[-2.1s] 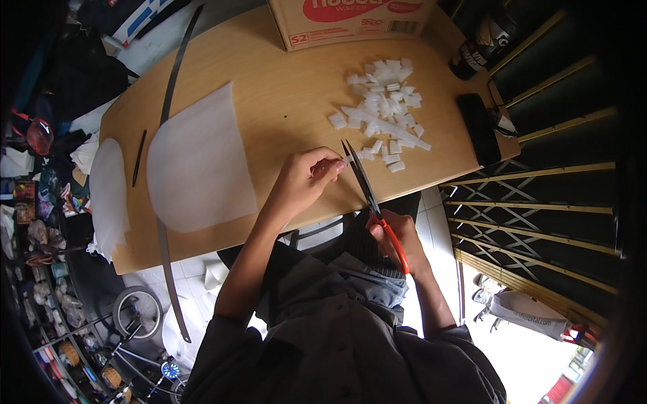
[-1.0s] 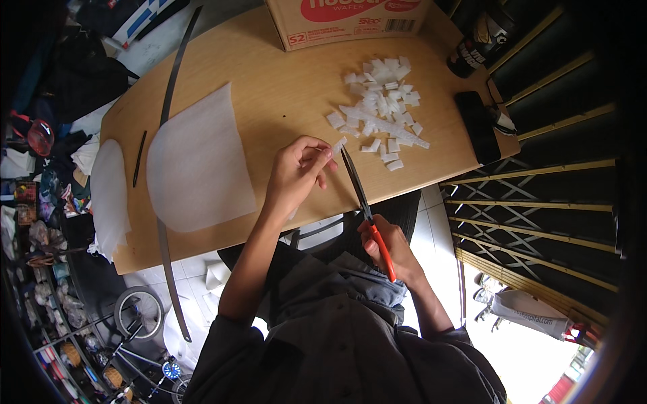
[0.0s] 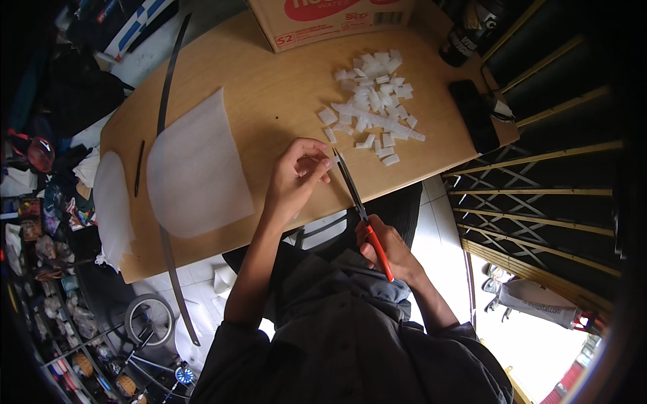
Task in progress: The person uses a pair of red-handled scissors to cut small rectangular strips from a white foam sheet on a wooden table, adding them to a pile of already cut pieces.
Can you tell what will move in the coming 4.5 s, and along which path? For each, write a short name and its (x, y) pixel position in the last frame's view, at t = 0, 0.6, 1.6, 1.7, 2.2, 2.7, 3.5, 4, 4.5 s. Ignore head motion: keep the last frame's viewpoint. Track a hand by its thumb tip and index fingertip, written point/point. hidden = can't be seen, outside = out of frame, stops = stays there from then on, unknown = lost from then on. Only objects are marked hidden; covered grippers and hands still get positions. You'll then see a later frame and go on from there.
red-handled scissors: (364, 218) (366, 212) (377, 200) (375, 201) (357, 223) (363, 216) (363, 218) (357, 224) (358, 221)
short white foam strip: (333, 162) hidden (339, 193) (332, 195) (332, 168) (327, 165) (317, 171) (323, 170) (328, 168)
left hand: (328, 162)/(325, 150) (331, 168)/(328, 164) (333, 191)/(345, 192) (328, 187)/(340, 194) (326, 170)/(328, 180) (324, 170)/(329, 169) (316, 165)/(322, 161) (322, 165)/(314, 162) (329, 166)/(320, 163)
right hand: (359, 248)/(363, 237) (358, 232)/(365, 238) (336, 227)/(353, 212) (340, 234)/(354, 215) (344, 260)/(354, 234) (351, 250)/(361, 234) (354, 250)/(362, 239) (361, 258)/(358, 245) (355, 243)/(362, 245)

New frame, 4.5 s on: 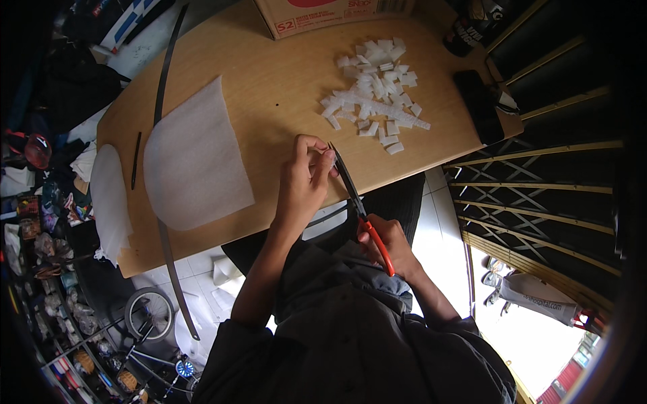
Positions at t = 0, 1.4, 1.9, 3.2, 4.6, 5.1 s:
red-handled scissors: (361, 211) (377, 206) (403, 200) (371, 208) (385, 211) (379, 212)
long white foam strip: (384, 109) (384, 109) (387, 111) (346, 156) (370, 126) (376, 121)
left hand: (332, 154)/(322, 151) (334, 152)/(332, 148) (345, 102)/(347, 91) (342, 157)/(339, 139) (336, 143)/(336, 134) (337, 143)/(335, 138)
right hand: (358, 234)/(364, 236) (364, 225)/(379, 229) (401, 224)/(389, 224) (357, 233)/(367, 235) (380, 240)/(381, 232) (381, 252)/(375, 229)

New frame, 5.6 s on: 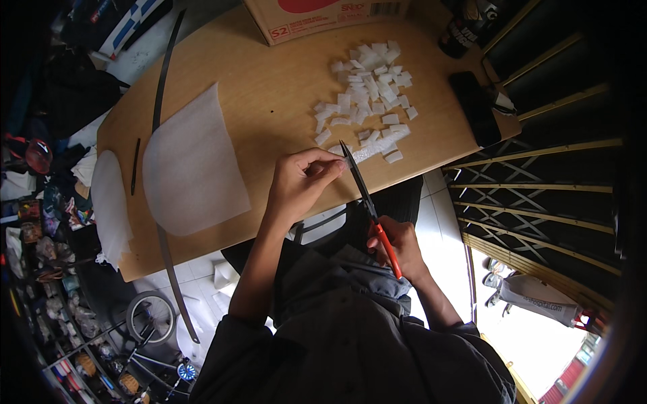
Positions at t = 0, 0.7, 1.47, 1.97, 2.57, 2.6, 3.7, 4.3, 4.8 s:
red-handled scissors: (373, 213) (399, 213) (380, 220) (384, 217) (393, 214) (393, 214) (381, 221) (381, 215) (401, 212)
long white foam strip: (376, 147) (366, 130) (380, 161) (356, 136) (359, 136) (359, 136) (375, 153) (381, 121) (381, 123)
left hand: (342, 164)/(340, 162) (361, 148)/(351, 141) (354, 179)/(352, 168) (343, 163)/(337, 150) (352, 155)/(346, 140) (351, 154)/(346, 141) (350, 168)/(350, 159) (341, 159)/(338, 154) (368, 122)/(376, 115)
right hand: (363, 240)/(374, 239) (393, 245)/(390, 239) (372, 250)/(376, 239) (379, 248)/(381, 239) (383, 244)/(386, 233) (383, 245)/(386, 233) (370, 253)/(381, 239) (372, 245)/(382, 242) (397, 242)/(394, 241)

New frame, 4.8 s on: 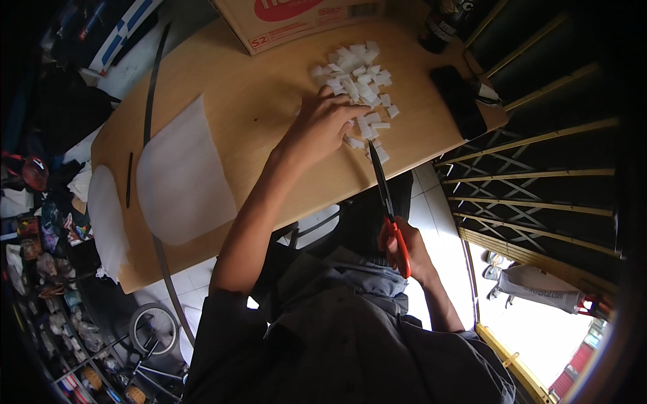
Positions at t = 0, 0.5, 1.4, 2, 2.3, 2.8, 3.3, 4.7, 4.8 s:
red-handled scissors: (389, 211) (394, 211) (373, 212) (375, 210) (377, 208) (381, 228) (365, 220) (407, 203) (406, 201)
long white foam strip: (363, 124) (357, 125) (346, 160) (337, 177) (339, 174) (330, 166) (336, 169) hidden hidden
left hand: (350, 123)/(358, 116) (350, 123)/(354, 118) (338, 167)/(338, 159) (329, 178)/(334, 166) (334, 178)/(334, 165) (324, 174)/(321, 167) (331, 178)/(328, 170) (377, 129)/(356, 81) (366, 129)/(343, 84)
right hand: (386, 241)/(385, 239) (383, 241)/(389, 233) (361, 237)/(379, 227) (362, 233)/(373, 228) (362, 231)/(374, 226) (368, 262)/(379, 240) (358, 244)/(364, 239) (394, 225)/(396, 227) (396, 225)/(397, 226)

